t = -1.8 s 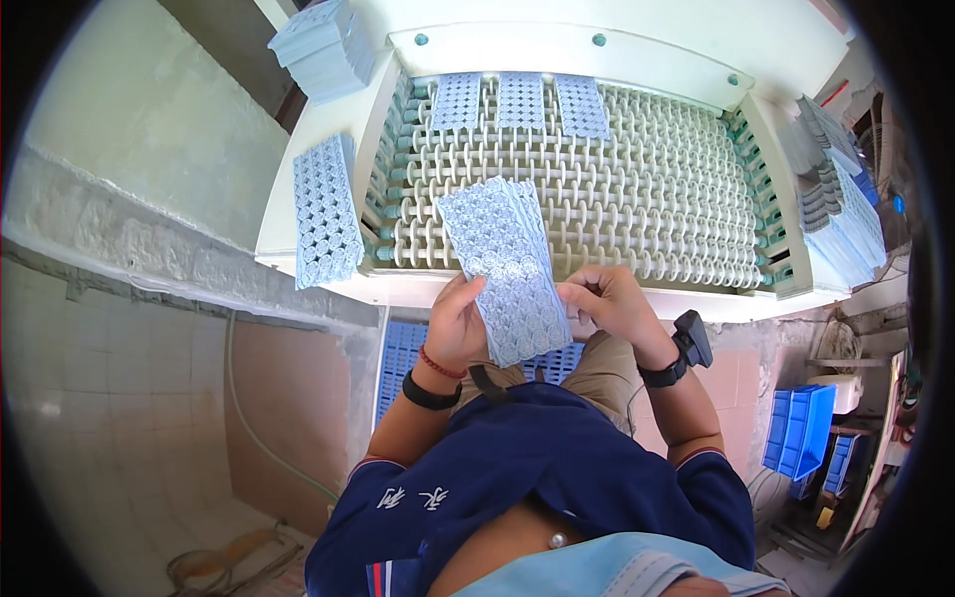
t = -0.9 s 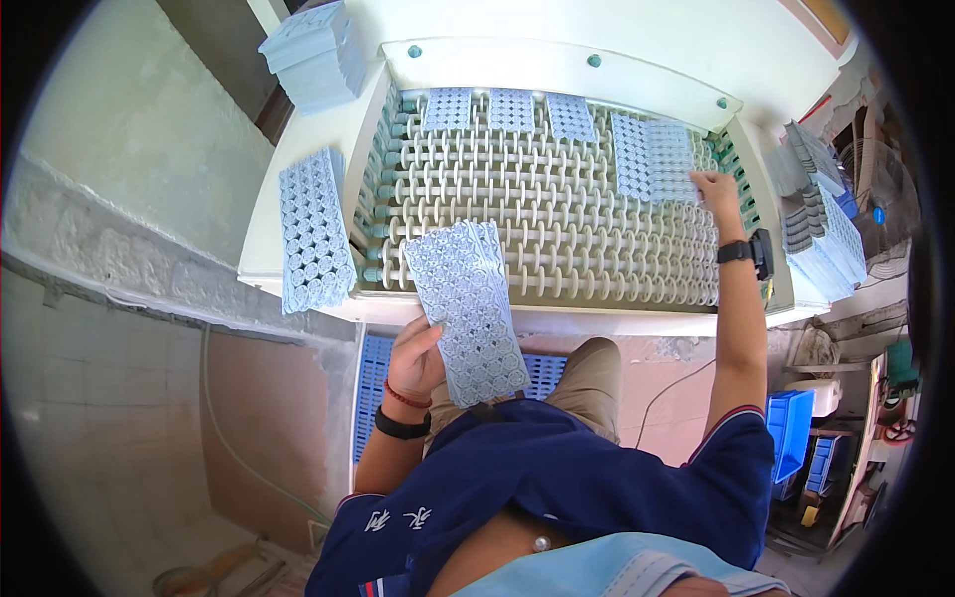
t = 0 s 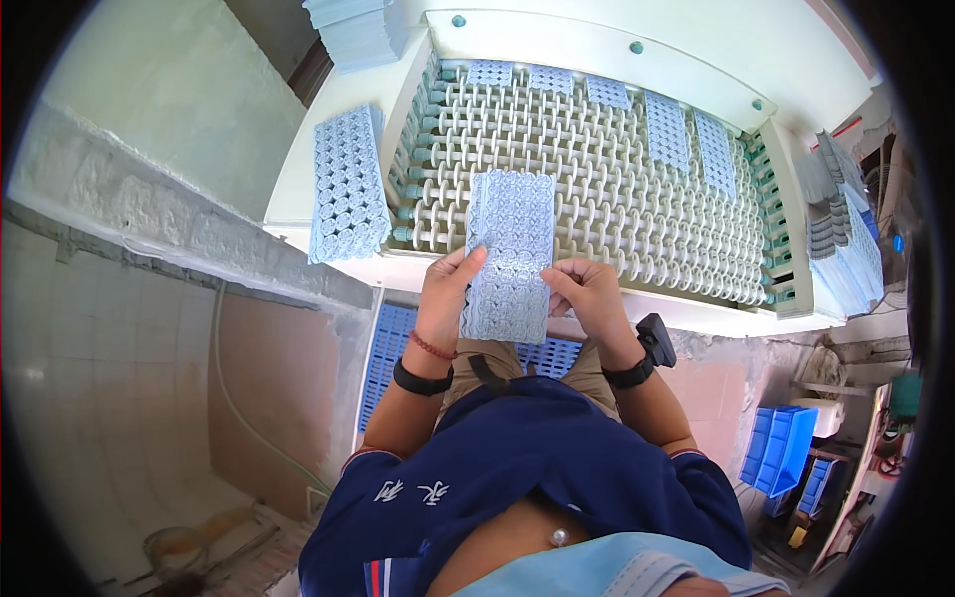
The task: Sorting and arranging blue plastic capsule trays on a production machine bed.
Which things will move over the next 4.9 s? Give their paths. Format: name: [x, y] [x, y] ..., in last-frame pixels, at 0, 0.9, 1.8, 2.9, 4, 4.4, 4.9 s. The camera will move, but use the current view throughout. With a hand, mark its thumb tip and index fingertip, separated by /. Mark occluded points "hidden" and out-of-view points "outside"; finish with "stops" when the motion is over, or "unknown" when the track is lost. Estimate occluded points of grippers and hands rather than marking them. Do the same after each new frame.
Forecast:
stack of blue capsule trays: [348, 185] [348, 185] [348, 185] [355, 179] [496, 289] [520, 313] [527, 314]
blue capsule tray: hidden [470, 205] [505, 110] stops
blue capsule tray: hidden [610, 224] [613, 112] stops
blue capsule tray: hidden [640, 230] [679, 182] stops
blue capsule tray: hidden [646, 231] [734, 209] stops
left hand: [476, 253]/[493, 250] [496, 279]/[484, 226] [475, 281]/[445, 242] [380, 265]/[328, 244] [449, 306]/[495, 294] [484, 318]/[515, 306] [495, 321]/[517, 311]
right hand: [546, 273]/[543, 278] [672, 241]/[672, 246] [688, 248]/[687, 250] [395, 192]/[406, 205] [540, 332]/[538, 334] [545, 357]/[544, 358] [547, 360]/[547, 364]

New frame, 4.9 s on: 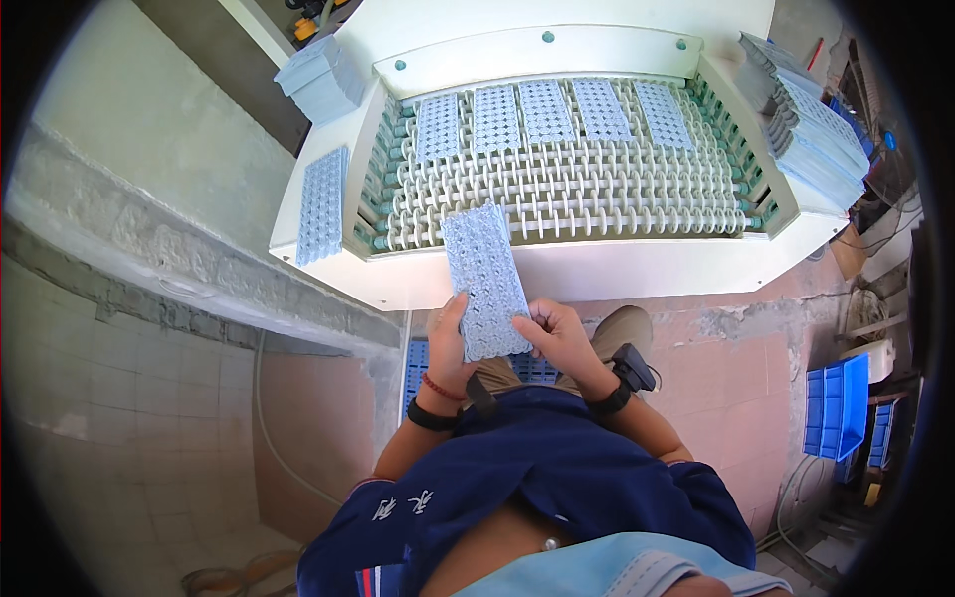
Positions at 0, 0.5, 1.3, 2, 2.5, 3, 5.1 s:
stack of blue capsule trays: [486, 282] [482, 277] [473, 280] [474, 279] [467, 280] [426, 300] [489, 284]
blue capsule tray: hidden hidden hidden hidden [446, 256] [424, 227] [408, 147]
left hand: [462, 296]/[484, 286] [459, 293]/[483, 282] [457, 297]/[472, 283] [456, 297]/[474, 285] [439, 299]/[461, 288] [404, 319]/[417, 305] [483, 305]/[495, 293]
right hand: [516, 322]/[521, 329] [508, 318]/[512, 322] [517, 317]/[519, 322] [517, 315]/[519, 321] [527, 307]/[527, 313] [490, 269]/[490, 275] [665, 209]/[666, 214]

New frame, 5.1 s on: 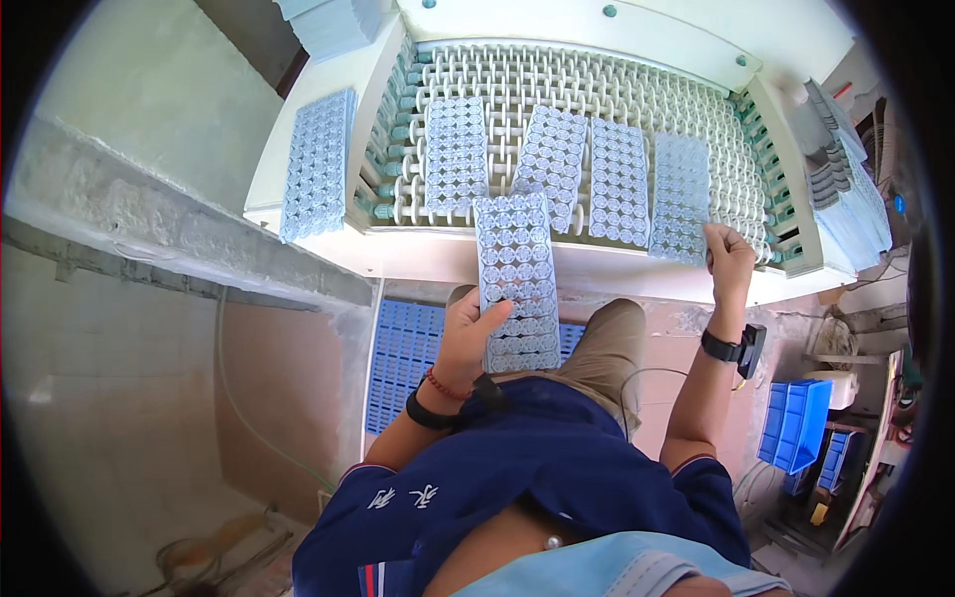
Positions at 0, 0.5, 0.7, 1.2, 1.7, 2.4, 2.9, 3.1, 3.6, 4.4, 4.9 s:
stack of blue capsule trays: [518, 282] [516, 290] [517, 294] [513, 282] [508, 285] [516, 288] [524, 279] [530, 262] [531, 247] [524, 246] [557, 233]
blue capsule tray: [549, 164] [551, 147] [545, 143] [533, 118] stops
blue capsule tray: [680, 199] [656, 139] stops
blue capsule tray: hidden hidden hidden hidden [552, 266] [721, 176] [684, 96] stops
blue capsule tray: hidden hidden hidden hidden hidden hidden hidden [489, 263] [493, 250] [486, 248] [457, 236]
left hand: [507, 305]/[520, 291] [494, 314]/[513, 297] [491, 322]/[514, 300] [494, 314]/[512, 293] [500, 311]/[512, 292] [495, 315]/[510, 296] [504, 307]/[517, 289] [495, 304]/[515, 290] [497, 312]/[516, 306] [502, 317]/[507, 300] [454, 297]/[453, 288]
right hand: [704, 228]/[702, 231] [554, 209]/[557, 179] [555, 202]/[540, 187] [577, 276]/[578, 272] [579, 297]/[578, 297] [742, 205]/[747, 206] [558, 326]/[553, 328] [567, 310]/[561, 312] [568, 310]/[564, 313] [567, 313]/[562, 309] [583, 301]/[578, 303]

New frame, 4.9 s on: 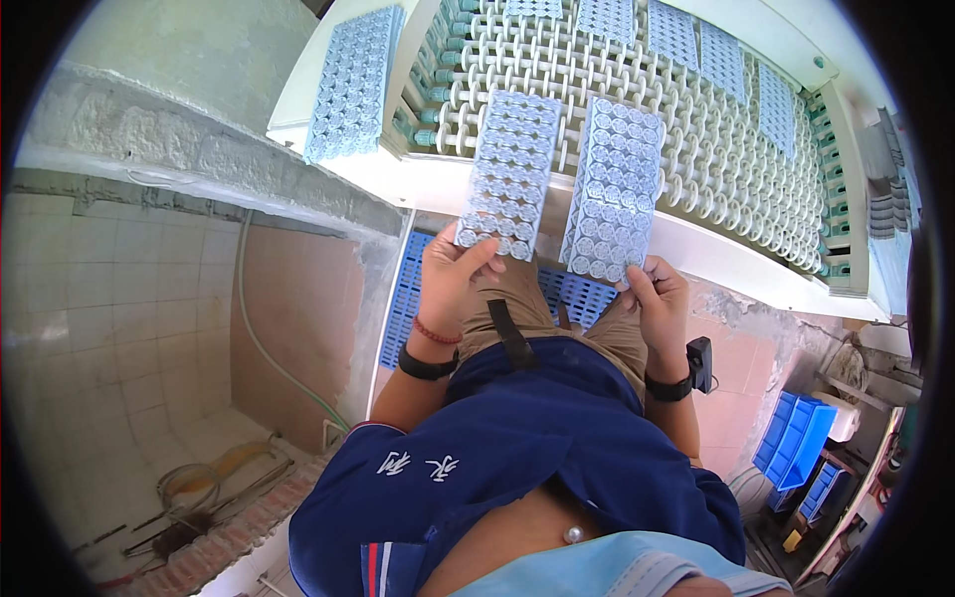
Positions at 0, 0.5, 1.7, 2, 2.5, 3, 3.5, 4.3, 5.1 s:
stack of blue capsule trays: [615, 190] [590, 169] hidden hidden hidden hidden hidden hidden hidden
stack of blue capsule trays: [354, 84] [354, 84] [469, 128] [597, 200] [550, 219] [546, 222] [566, 225] [562, 230] [575, 217]
blue capsule tray: [509, 175] [483, 151] [514, 21] outside stops
blue capsule tray: [607, 187] [571, 162] [608, 84] stops
blue capsule tray: [619, 191] [597, 174] [673, 139] stops
blue capsule tray: hidden hidden hidden hidden hidden [724, 167] [742, 153] stops
blue capsule tray: hidden hidden hidden hidden hidden hidden hidden [781, 194] [792, 163]
left hand: [494, 241]/[494, 231] [467, 216]/[470, 207] [413, 202]/[441, 191] [525, 242]/[550, 235] [525, 229]/[547, 208] [519, 242]/[539, 216] [546, 253]/[559, 228] [549, 256]/[559, 236] [529, 236]/[565, 231]
right hand: [631, 268]/[625, 269] [622, 243]/[611, 243] [645, 260]/[636, 259] [604, 276]/[598, 266] [586, 292]/[582, 285] [732, 238]/[724, 240] [663, 263]/[662, 263] [789, 244]/[791, 246] [600, 276]/[596, 279]

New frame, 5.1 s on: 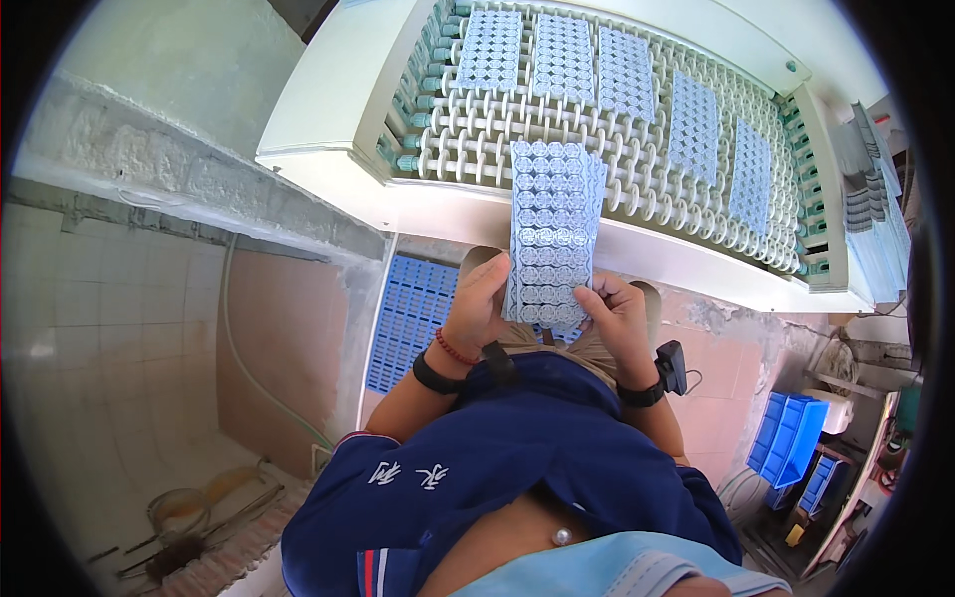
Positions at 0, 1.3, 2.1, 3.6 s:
stack of blue capsule trays: [552, 234] [491, 232] [473, 223] [522, 231]
blue capsule tray: hidden hidden [557, 186] [579, 136]
blue capsule tray: hidden hidden [564, 191] [651, 159]
left hand: [507, 254]/[543, 248] [464, 278]/[477, 254] [454, 260]/[466, 241] [494, 262]/[502, 237]
right hand: [578, 290]/[575, 293] [525, 226]/[520, 230] [597, 240]/[588, 246] [562, 291]/[565, 293]

